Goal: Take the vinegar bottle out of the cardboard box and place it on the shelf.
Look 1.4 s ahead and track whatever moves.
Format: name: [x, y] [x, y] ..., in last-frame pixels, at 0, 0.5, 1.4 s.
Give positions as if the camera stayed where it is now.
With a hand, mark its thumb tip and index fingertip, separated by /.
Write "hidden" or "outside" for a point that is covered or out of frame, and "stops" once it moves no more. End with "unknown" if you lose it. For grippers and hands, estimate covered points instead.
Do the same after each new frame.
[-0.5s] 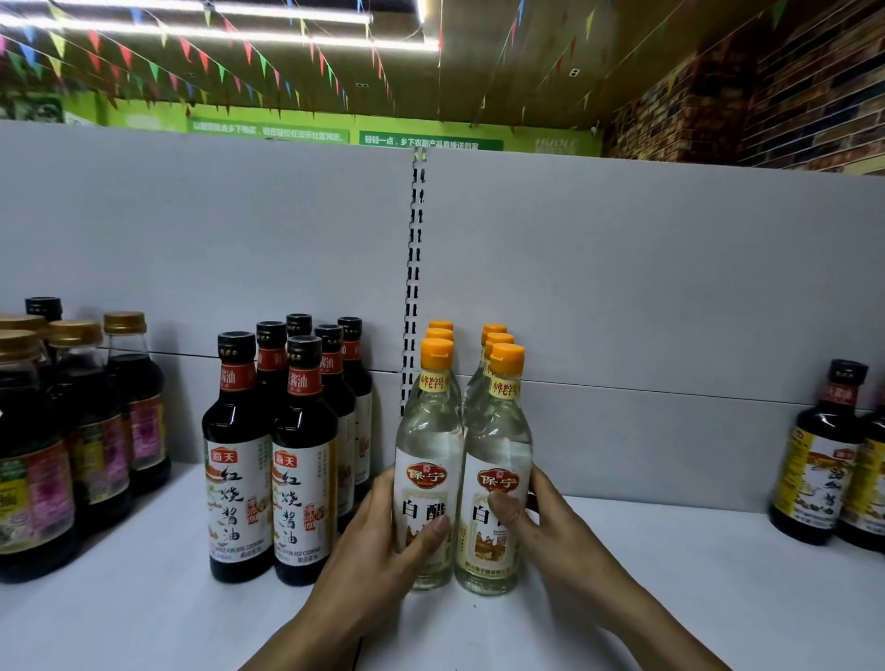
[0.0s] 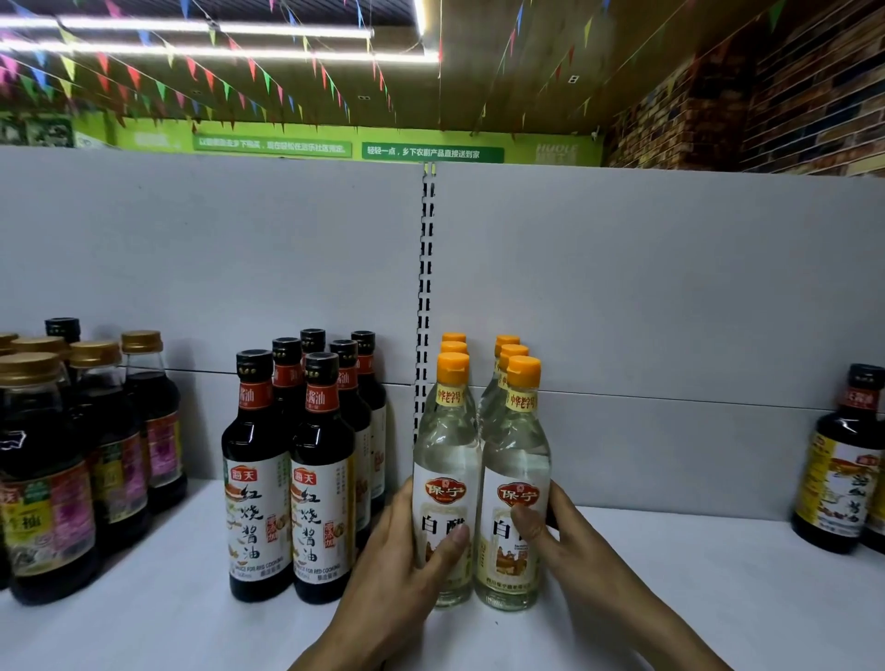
left hand: [466, 521]/[438, 464] [400, 444]/[450, 462] [399, 434]/[428, 435]
right hand: [516, 501]/[511, 460] [555, 430]/[496, 449] [567, 420]/[515, 428]

